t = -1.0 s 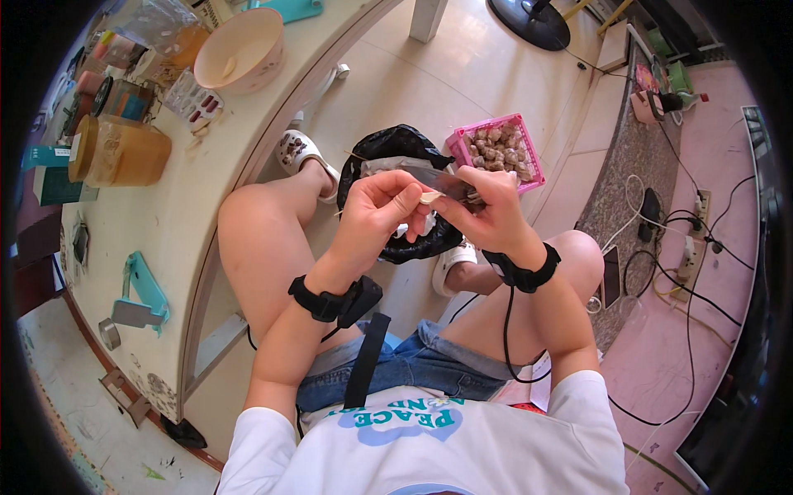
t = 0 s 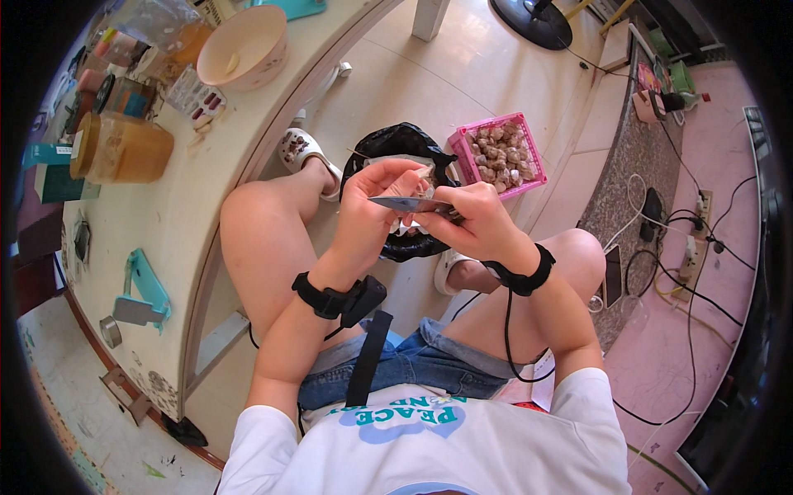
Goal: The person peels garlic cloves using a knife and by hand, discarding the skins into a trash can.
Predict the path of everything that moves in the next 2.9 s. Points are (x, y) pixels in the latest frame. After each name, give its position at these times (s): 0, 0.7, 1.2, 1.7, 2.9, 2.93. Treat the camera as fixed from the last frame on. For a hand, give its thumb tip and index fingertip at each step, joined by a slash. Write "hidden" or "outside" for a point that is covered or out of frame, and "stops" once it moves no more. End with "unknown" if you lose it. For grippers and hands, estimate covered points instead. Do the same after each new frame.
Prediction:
small kitchen knife: (421, 205) (446, 185) (443, 184) (437, 176) (437, 167) (441, 166)
left hand: (412, 176)/(424, 170) (412, 181)/(429, 188) (422, 187)/(428, 181) (420, 186)/(422, 183) (394, 170)/(413, 166) (396, 171)/(415, 168)
right hand: (422, 221)/(424, 210) (435, 202)/(456, 197) (435, 201)/(455, 196) (430, 196)/(433, 186) (434, 189)/(433, 171) (434, 188)/(433, 169)

